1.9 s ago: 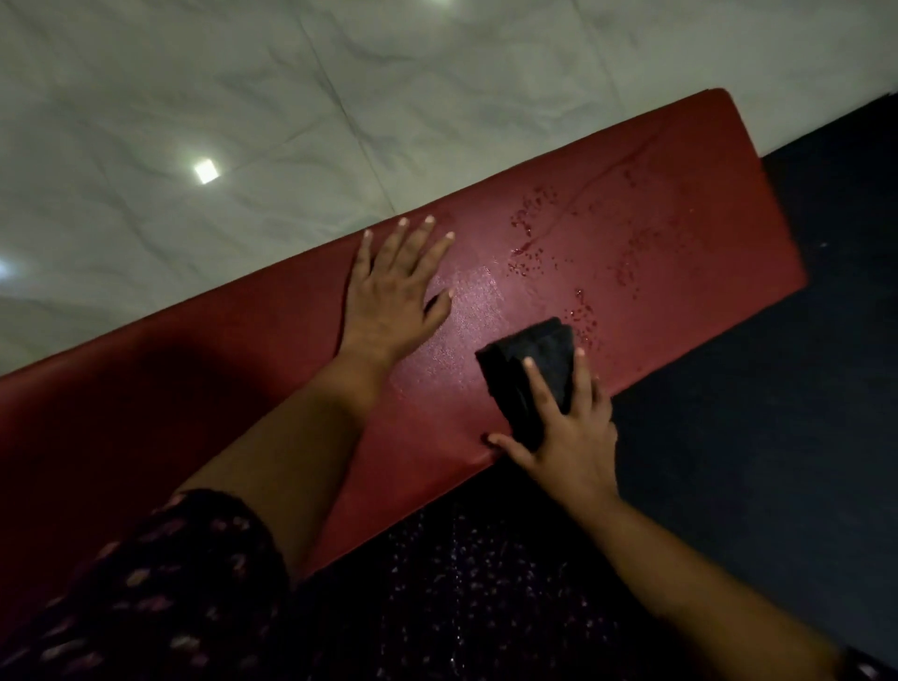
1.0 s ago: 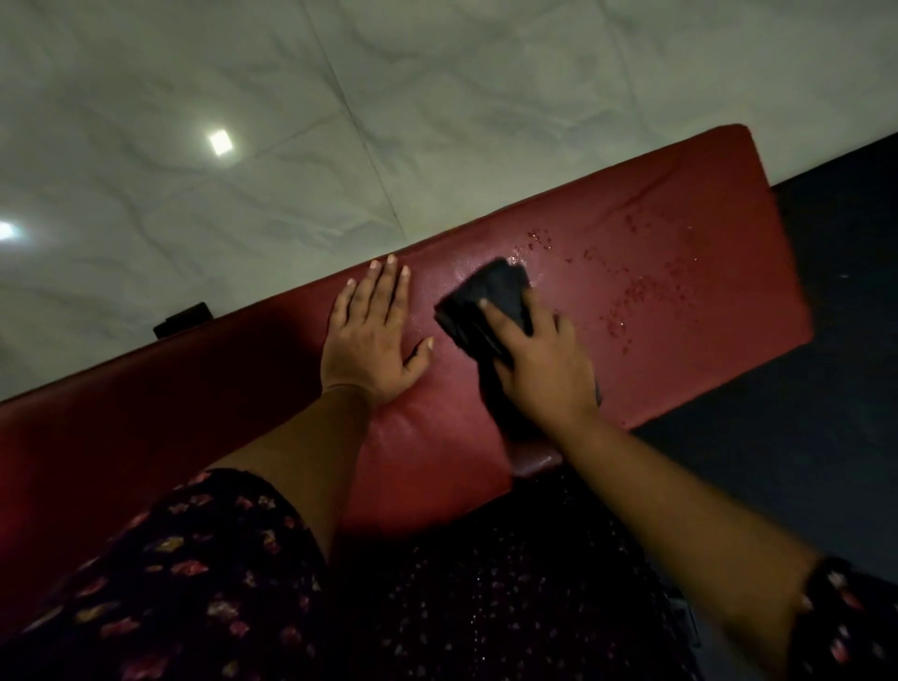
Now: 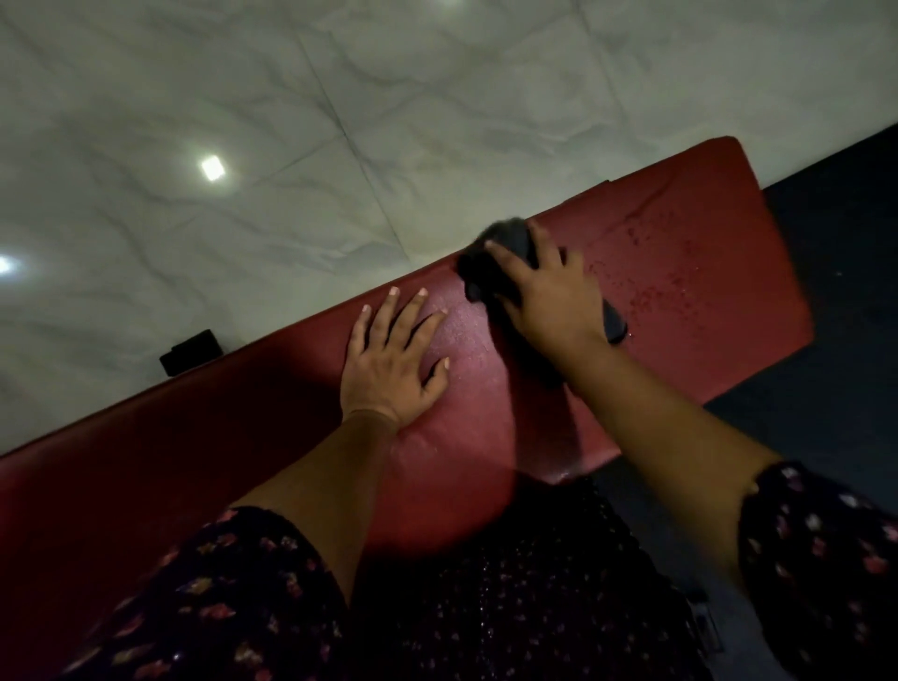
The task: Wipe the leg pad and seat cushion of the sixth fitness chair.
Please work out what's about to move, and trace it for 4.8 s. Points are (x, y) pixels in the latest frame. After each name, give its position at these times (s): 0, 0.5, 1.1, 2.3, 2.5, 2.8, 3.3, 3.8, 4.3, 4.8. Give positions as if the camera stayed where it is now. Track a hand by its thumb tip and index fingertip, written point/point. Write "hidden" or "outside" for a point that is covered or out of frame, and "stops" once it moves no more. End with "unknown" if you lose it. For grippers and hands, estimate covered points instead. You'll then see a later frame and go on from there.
dark grey cleaning cloth: (508, 274) (570, 357) (573, 476) (544, 236) (574, 270) (663, 435) (620, 278) (642, 288) (693, 382) (632, 194)
left hand: (441, 354)/(432, 305) (441, 355)/(436, 303) (442, 355)/(434, 305) (500, 323)/(486, 278) (510, 318)/(498, 267) (557, 293)/(548, 244) (555, 291)/(544, 240) (548, 277)/(550, 249) (600, 280)/(612, 246) (594, 275)/(601, 212)
right hand: (499, 290)/(496, 238) (574, 395)/(575, 338) (605, 531)/(570, 470) (531, 234)/(532, 188) (572, 285)/(574, 237) (661, 481)/(657, 420) (610, 281)/(614, 232) (633, 297)/(635, 246) (683, 411)/(688, 357) (629, 196)/(627, 152)

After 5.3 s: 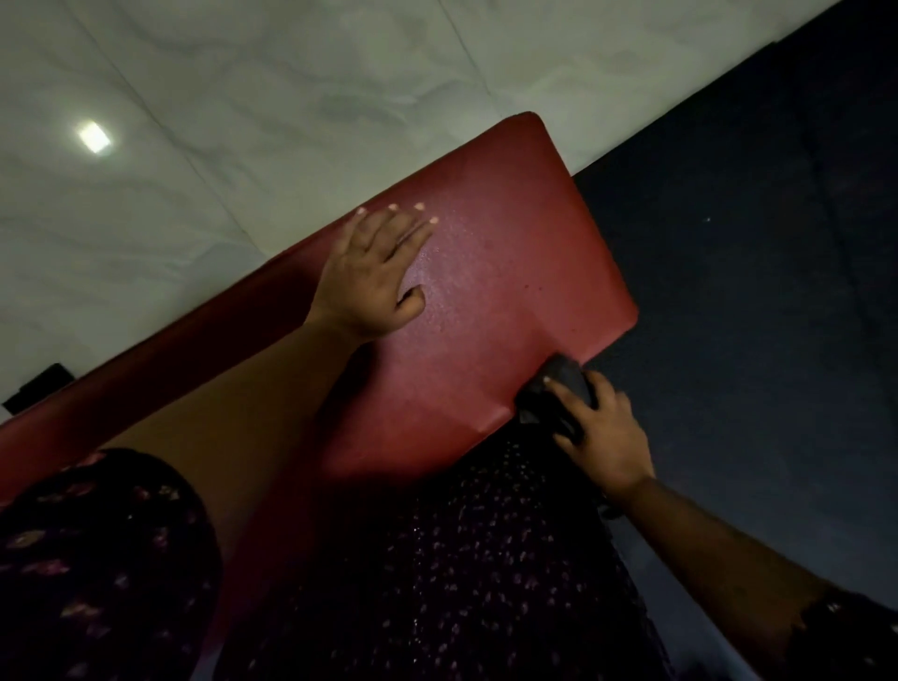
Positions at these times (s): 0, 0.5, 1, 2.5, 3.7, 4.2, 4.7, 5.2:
dark grey cleaning cloth: (558, 400) (481, 215) (533, 278) (627, 333) (535, 87) (478, 129) (568, 150) (576, 188)
left hand: (420, 285)/(426, 219) (439, 304)/(428, 228) (458, 281)/(467, 211) (463, 273)/(465, 204) (462, 276)/(463, 206) (462, 281)/(474, 218) stops
right hand: (557, 438)/(552, 379) (476, 236)/(466, 179) (534, 293)/(540, 235) (621, 315)/(635, 267) (538, 106)/(527, 48) (467, 147)/(435, 114) (558, 142)/(536, 96) (564, 155)/(559, 120)

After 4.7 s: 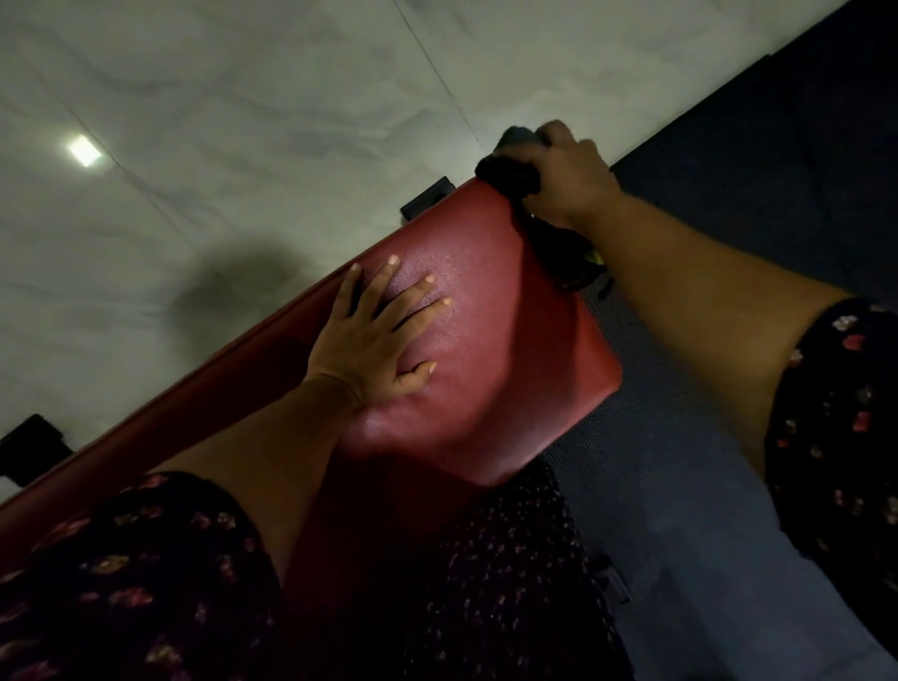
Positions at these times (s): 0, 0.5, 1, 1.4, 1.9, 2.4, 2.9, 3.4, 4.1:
dark grey cleaning cloth: (540, 211) (551, 249) (560, 293) (591, 349) (583, 384) (591, 423) (580, 423) (537, 450) (500, 485)
left hand: (428, 357)/(438, 291) (430, 357)/(438, 290) (428, 357)/(438, 290) (432, 353)/(439, 292) (431, 351)/(439, 301) (459, 423)/(479, 371) (472, 457)/(505, 410) (458, 470)/(487, 425) (455, 481)/(472, 435)
right hand: (528, 203)/(503, 154) (536, 217)/(530, 176) (551, 259)/(557, 209) (580, 307)/(593, 273) (585, 355)/(597, 305) (601, 390)/(627, 347) (611, 402)/(643, 375) (581, 420)/(617, 403) (533, 462)/(573, 433)

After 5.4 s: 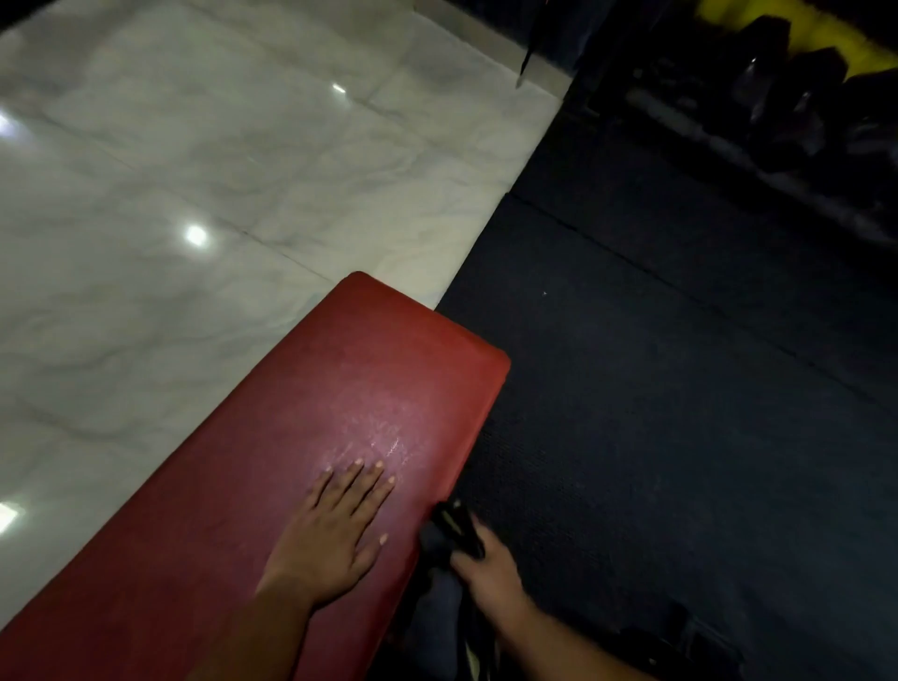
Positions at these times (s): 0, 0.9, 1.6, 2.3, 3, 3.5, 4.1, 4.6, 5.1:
dark grey cleaning cloth: (452, 569) (426, 598) (442, 634) (386, 673) outside outside outside outside outside
left hand: (379, 534)/(385, 481) (369, 531)/(374, 493) (348, 567)/(356, 527) outside/(306, 634) outside outside outside outside outside
right hand: (443, 559)/(451, 506) (427, 566)/(436, 509) (429, 621)/(428, 541) (386, 645)/(418, 569) outside outside outside outside outside

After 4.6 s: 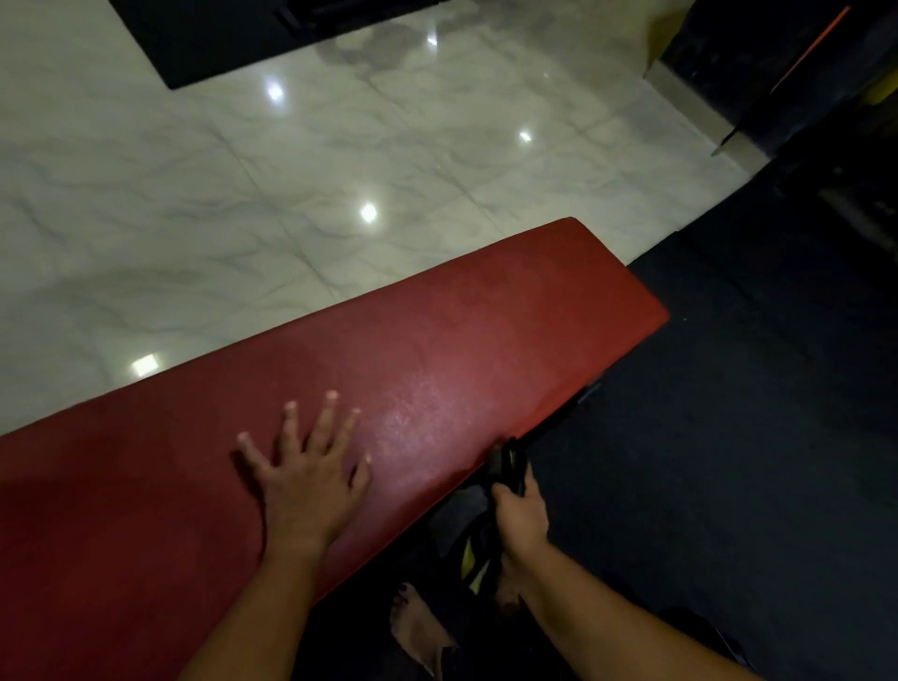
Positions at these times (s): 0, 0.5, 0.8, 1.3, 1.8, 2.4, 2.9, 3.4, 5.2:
dark grey cleaning cloth: (477, 517) (458, 538) (452, 556) (460, 532) (379, 638) outside outside outside (127, 680)
left hand: (363, 459)/(348, 414) (348, 462)/(326, 424) (348, 460)/(327, 424) (347, 458)/(324, 422) (345, 463)/(330, 424) (281, 529)/(296, 489) (228, 574)/(225, 528) (156, 647)/(128, 587) unknown
right hand: (483, 496)/(501, 455) (457, 518)/(485, 475) (455, 534)/(470, 488) (469, 469)/(485, 461) (395, 553)/(414, 528) (334, 606)/(381, 549) (304, 656)/(336, 580) outside outside

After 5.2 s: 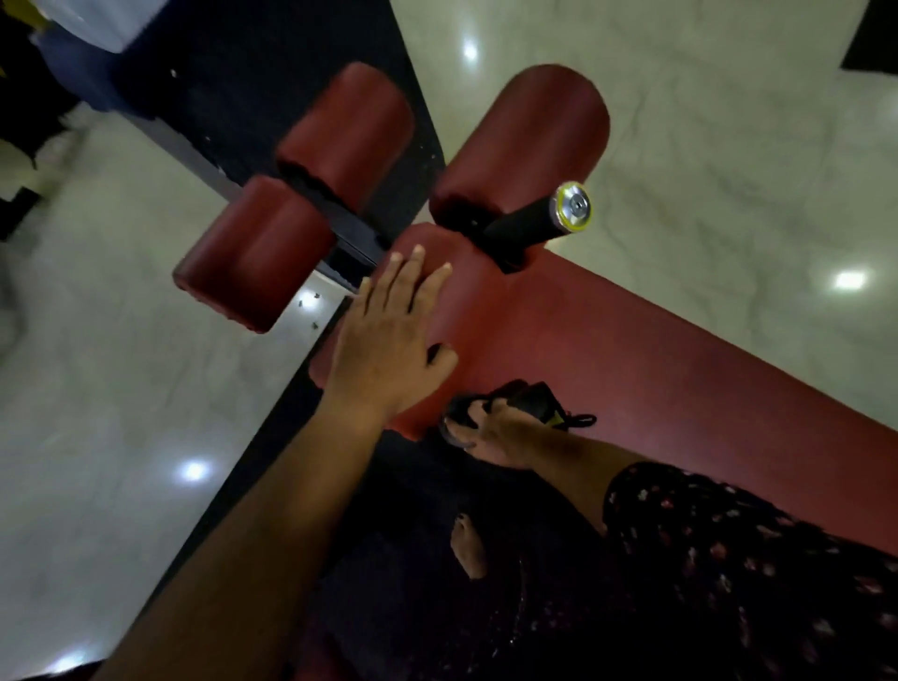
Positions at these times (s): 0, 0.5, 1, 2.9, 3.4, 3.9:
dark grey cleaning cloth: (519, 407) (536, 372) (553, 334) hidden hidden (578, 267)
left hand: (447, 345)/(438, 263) (459, 329)/(445, 253) (455, 329)/(446, 256) (459, 339)/(464, 271) unknown

